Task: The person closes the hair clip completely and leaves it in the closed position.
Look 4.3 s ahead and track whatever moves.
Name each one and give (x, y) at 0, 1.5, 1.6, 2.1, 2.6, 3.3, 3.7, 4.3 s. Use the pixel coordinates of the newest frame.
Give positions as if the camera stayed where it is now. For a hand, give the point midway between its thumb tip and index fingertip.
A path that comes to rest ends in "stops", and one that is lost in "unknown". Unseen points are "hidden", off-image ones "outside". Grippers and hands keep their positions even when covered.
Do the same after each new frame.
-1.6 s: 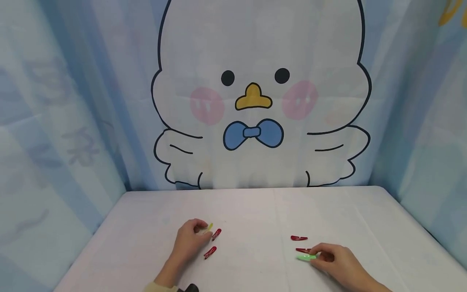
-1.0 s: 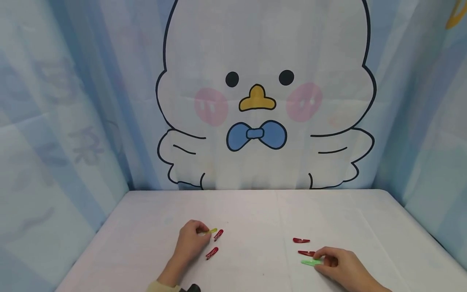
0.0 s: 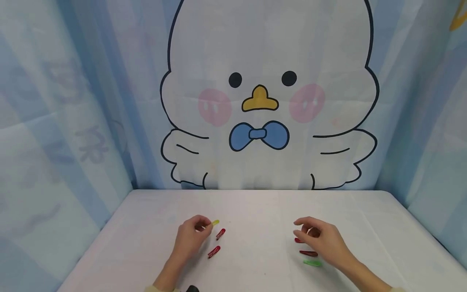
yellow hair clip: (214, 224) (245, 241) (246, 241) (246, 241) (247, 240) (248, 245) (249, 248) (249, 249)
left hand: (214, 223) (245, 239) (245, 238) (243, 238) (243, 237) (244, 242) (244, 245) (244, 245)
right hand: (295, 228) (250, 240) (251, 239) (252, 239) (252, 240) (253, 245) stops

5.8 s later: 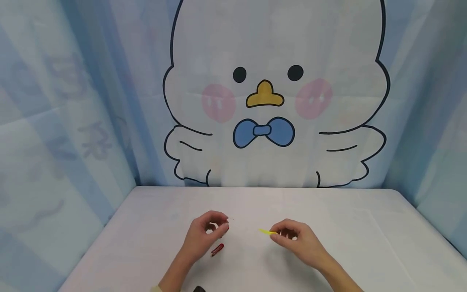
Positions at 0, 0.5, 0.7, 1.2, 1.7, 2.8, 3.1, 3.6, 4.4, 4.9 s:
yellow hair clip: (269, 233) (283, 227) (286, 230) (286, 232) (287, 240) stops
left hand: (229, 220) (219, 218) (220, 220) (222, 223) (224, 226) (226, 230) (225, 232) (221, 231) (221, 232) (228, 227)
right hand: (272, 233) (285, 227) (287, 229) (288, 233) (288, 238) (290, 236) (287, 227) (287, 221) (285, 220) (277, 219)

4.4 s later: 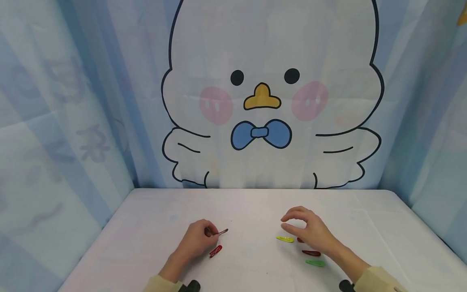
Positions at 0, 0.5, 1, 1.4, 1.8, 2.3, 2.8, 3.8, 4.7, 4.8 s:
red hair clip: (221, 233) (229, 228) (242, 227) (249, 230) (252, 234) stops
left hand: (219, 234) (226, 228) (239, 225) (245, 227) (248, 230) stops
right hand: (282, 221) (275, 220) (266, 221) (260, 226) (257, 232) stops

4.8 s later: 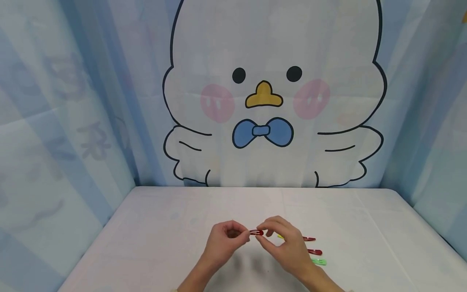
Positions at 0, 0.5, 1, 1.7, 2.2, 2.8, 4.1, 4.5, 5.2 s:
red hair clip: (255, 232) (266, 250) stops
left hand: (251, 230) (249, 232) (247, 230) (245, 228) (244, 226) (243, 225) (218, 248) stops
right hand: (258, 232) (260, 234) (264, 232) (268, 233) (266, 244) (269, 253) (275, 254) stops

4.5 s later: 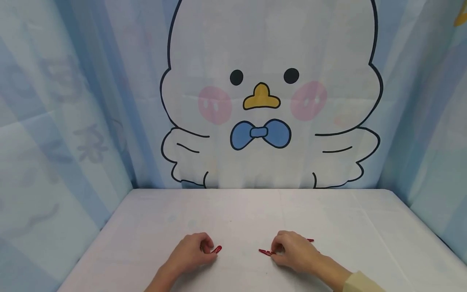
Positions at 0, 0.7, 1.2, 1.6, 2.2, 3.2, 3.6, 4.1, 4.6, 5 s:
red hair clip: (267, 252) (268, 253) (270, 253) (280, 249) (286, 246) stops
red hair clip: (216, 251) (217, 250) (217, 250) (217, 250) (214, 247) (227, 241) (233, 238) (242, 235) (250, 235) (252, 235)
left hand: (216, 251) (215, 251) (215, 251) (213, 251) (212, 246) (225, 239) (231, 235) (239, 233) (246, 232) (248, 233)
right hand: (273, 255) (275, 255) (277, 255) (287, 250) (292, 248) (287, 235) (274, 232) (260, 229) (256, 233) (256, 233)

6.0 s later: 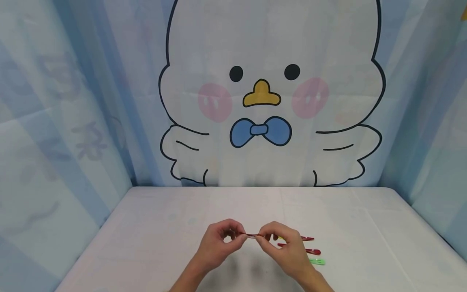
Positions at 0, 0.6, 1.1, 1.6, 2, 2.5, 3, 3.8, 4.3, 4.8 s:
red hair clip: (252, 236) (254, 235) (254, 233) (255, 234) (254, 236) (254, 237) (268, 231) (286, 251) (291, 256) (292, 257)
left hand: (247, 233) (250, 233) (250, 233) (250, 233) (249, 234) (249, 234) (248, 233) (242, 229) (220, 218) (198, 226)
right hand: (260, 236) (259, 234) (258, 234) (258, 234) (257, 235) (257, 236) (271, 231) (288, 249) (293, 255) (295, 256)

